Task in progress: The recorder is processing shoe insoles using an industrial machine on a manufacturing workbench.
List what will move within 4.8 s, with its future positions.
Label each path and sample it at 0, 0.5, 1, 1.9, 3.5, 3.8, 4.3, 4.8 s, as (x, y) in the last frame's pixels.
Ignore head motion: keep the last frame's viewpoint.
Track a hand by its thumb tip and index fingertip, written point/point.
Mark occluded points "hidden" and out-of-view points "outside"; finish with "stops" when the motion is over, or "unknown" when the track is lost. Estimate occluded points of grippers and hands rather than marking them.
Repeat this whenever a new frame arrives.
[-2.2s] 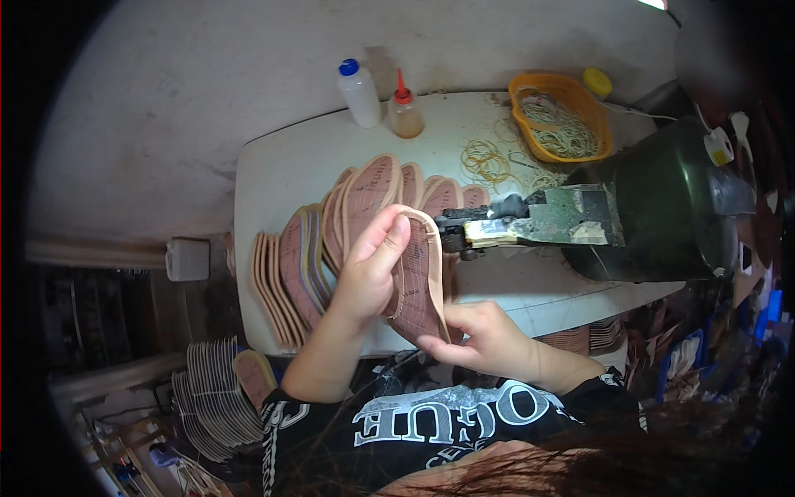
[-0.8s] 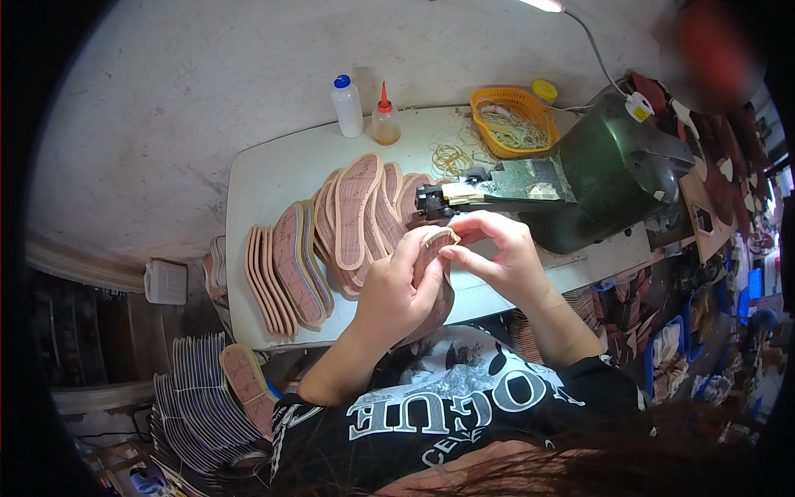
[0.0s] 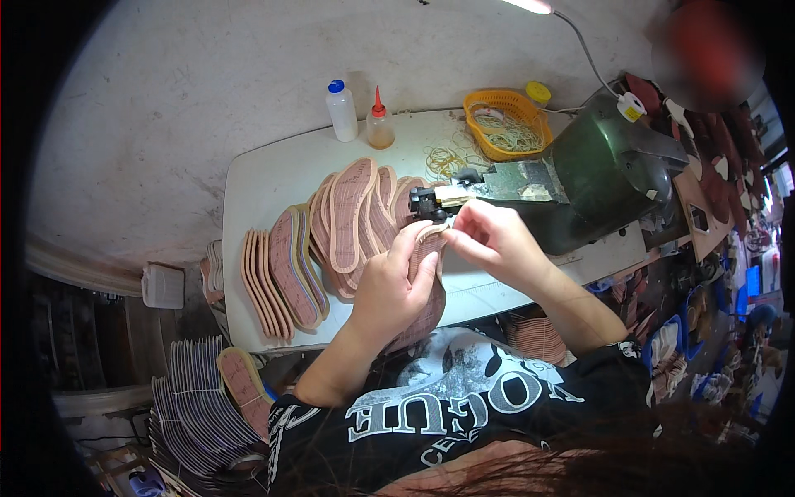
pink insole with beige trim: (427, 288) (418, 283) (425, 278) (432, 277) (394, 246) (395, 234) (418, 249) (459, 244)
left hand: (437, 259)/(432, 224) (421, 246)/(413, 215) (415, 244)/(406, 216) (427, 245)/(416, 218) (427, 215)/(408, 225) (438, 206)/(417, 217) (445, 205)/(426, 223) (456, 204)/(423, 228)
right hand: (451, 236)/(462, 239) (453, 251)/(470, 248) (440, 260)/(446, 261) (443, 243)/(449, 241) (436, 231)/(421, 236) (445, 221)/(429, 228) (458, 216)/(440, 222) (463, 274)/(448, 269)

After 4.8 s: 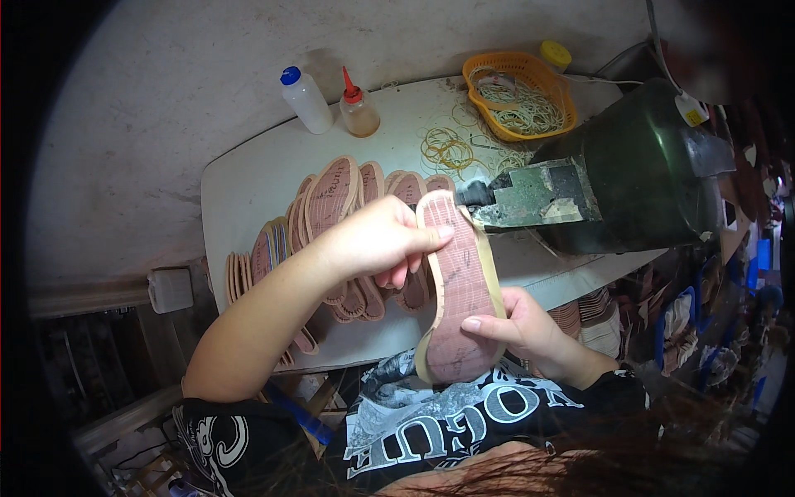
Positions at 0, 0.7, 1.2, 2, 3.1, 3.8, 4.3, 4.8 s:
pink insole with beige trim: (461, 286) (437, 227) (426, 209) (414, 210) (387, 240) (430, 261) (431, 227) (393, 296)
left hand: (457, 235)/(415, 270) (424, 171)/(408, 181) (429, 208)/(420, 188) (425, 215)/(432, 197) (405, 217)/(388, 211) (434, 232)/(404, 244) (429, 177)/(410, 195) (379, 284)/(392, 257)
right hand: (466, 324)/(450, 310) (460, 260)/(440, 246) (434, 289)/(416, 279) (448, 245)/(418, 246) (449, 223)/(420, 224) (448, 281)/(434, 275) (469, 278)/(452, 297) (432, 319)/(444, 306)

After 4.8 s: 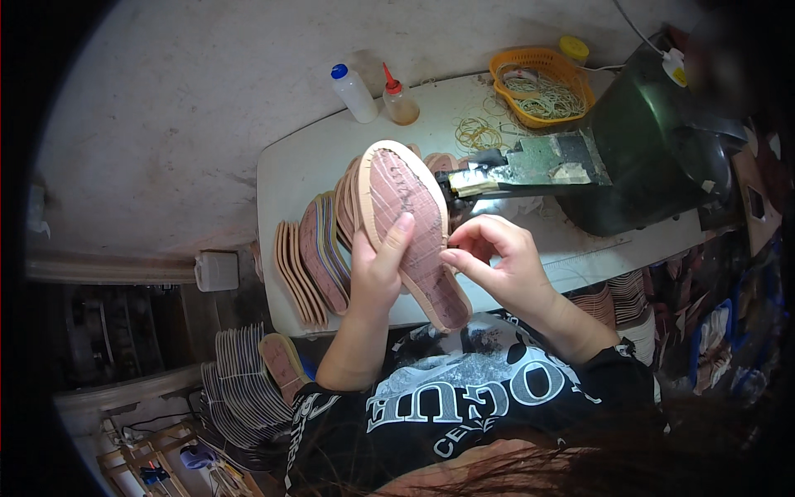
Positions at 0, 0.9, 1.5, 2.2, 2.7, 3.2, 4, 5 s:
pink insole with beige trim: (416, 234) (415, 253) (419, 251) (451, 218) (467, 184) (400, 212) (285, 258) (354, 233)
pink insole with beige trim: (283, 276) (283, 276) (283, 276) (283, 276) (283, 276) (283, 276) (279, 245) hidden
left hand: (403, 219)/(418, 203) (419, 253)/(420, 232) (427, 257)/(420, 233) (441, 177)/(438, 167) (449, 132)/(439, 132) (365, 158)/(377, 153) (303, 243)/(283, 246) (363, 250)/(345, 235)
right hand: (448, 256)/(461, 249) (455, 268)/(449, 268) (464, 266)/(469, 269) (474, 286)/(458, 278) (494, 227)/(482, 232) (455, 234)/(423, 255) (393, 252)/(402, 227) (405, 296)/(394, 262)

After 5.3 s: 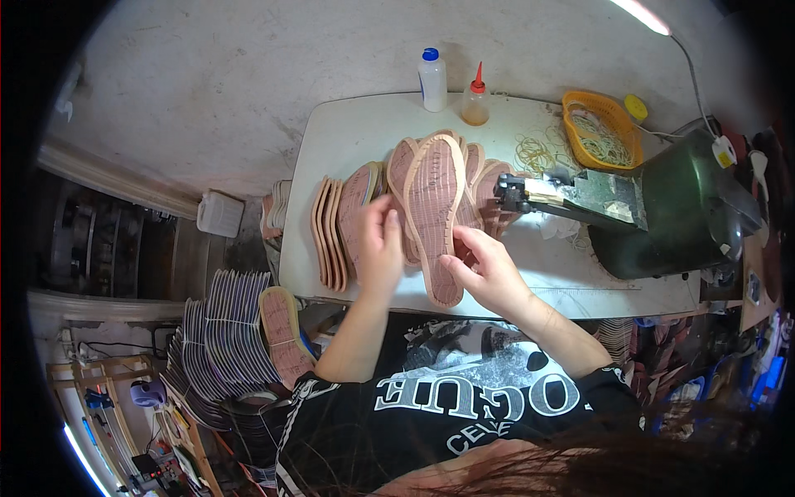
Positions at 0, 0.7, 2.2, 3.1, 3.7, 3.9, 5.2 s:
pink insole with beige trim: (434, 214) (425, 187) stops
pink insole with yellowish edging: (353, 214) (344, 211) (512, 210) (518, 174) (499, 180) (490, 180) (527, 234)
left hand: (401, 218)/(387, 204) (346, 233)/(312, 201) (512, 159)/(506, 153) (535, 132)/(522, 88) (521, 182)/(506, 168) (520, 178)/(502, 171) (531, 185)/(499, 208)
right hand: (447, 262)/(450, 234) (441, 261)/(440, 233) (537, 210)/(524, 216) (525, 214)/(499, 216) (531, 198)/(499, 203) (532, 194)/(502, 197) (531, 271)/(516, 269)

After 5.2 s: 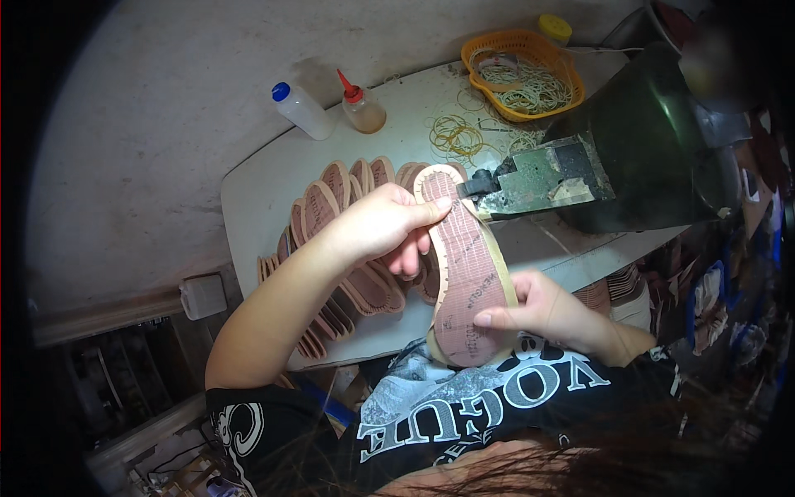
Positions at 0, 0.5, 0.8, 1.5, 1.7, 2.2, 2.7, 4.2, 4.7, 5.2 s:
pink insole with yellowish edging: (466, 267) (443, 221) (440, 211) (420, 205) (411, 216) (428, 268) (452, 248) (402, 280) (413, 274) (418, 275)
left hand: (452, 204)/(423, 248) (440, 199)/(420, 166) (448, 198)/(436, 173) (427, 213)/(421, 182) (425, 213)/(409, 192) (446, 221)/(422, 249) (440, 225)/(437, 234) (416, 308)/(408, 283) (427, 297)/(420, 280) (427, 291)/(397, 250)
right hand: (479, 314)/(466, 308) (465, 243)/(447, 246) (445, 291)/(434, 285) (452, 232)/(427, 243) (456, 226)/(429, 239) (447, 259)/(434, 250) (456, 268)/(440, 264) (444, 278)/(442, 276) (460, 272)/(461, 278) (464, 275)/(466, 267)

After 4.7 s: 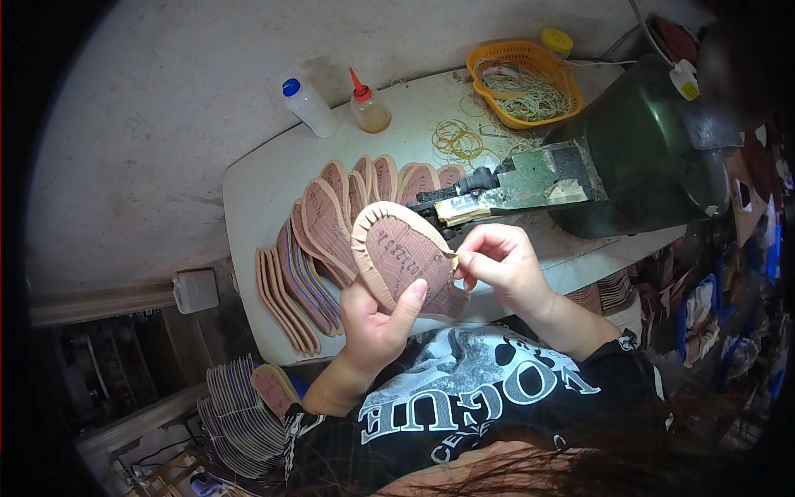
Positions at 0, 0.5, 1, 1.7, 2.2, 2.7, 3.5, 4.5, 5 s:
pink insole with yellowish edging: (412, 263) (418, 264) (422, 267) (421, 259) (421, 255) (448, 239) (401, 271) (369, 331) (392, 353)
left hand: (426, 286)/(419, 269) (426, 280)/(398, 239) (421, 276)/(399, 235) (431, 284)/(406, 242) (401, 233)/(383, 205) (423, 190)/(420, 186) (325, 264)/(360, 196) (258, 354)/(308, 252) (370, 377)/(381, 262)
right hand: (458, 264)/(458, 270) (462, 265)/(464, 259) (468, 251)/(467, 253) (470, 252)/(464, 254) (472, 284)/(455, 285) (486, 291)/(468, 294) (457, 300)/(430, 303) (439, 344)/(440, 349) (416, 367)/(409, 348)

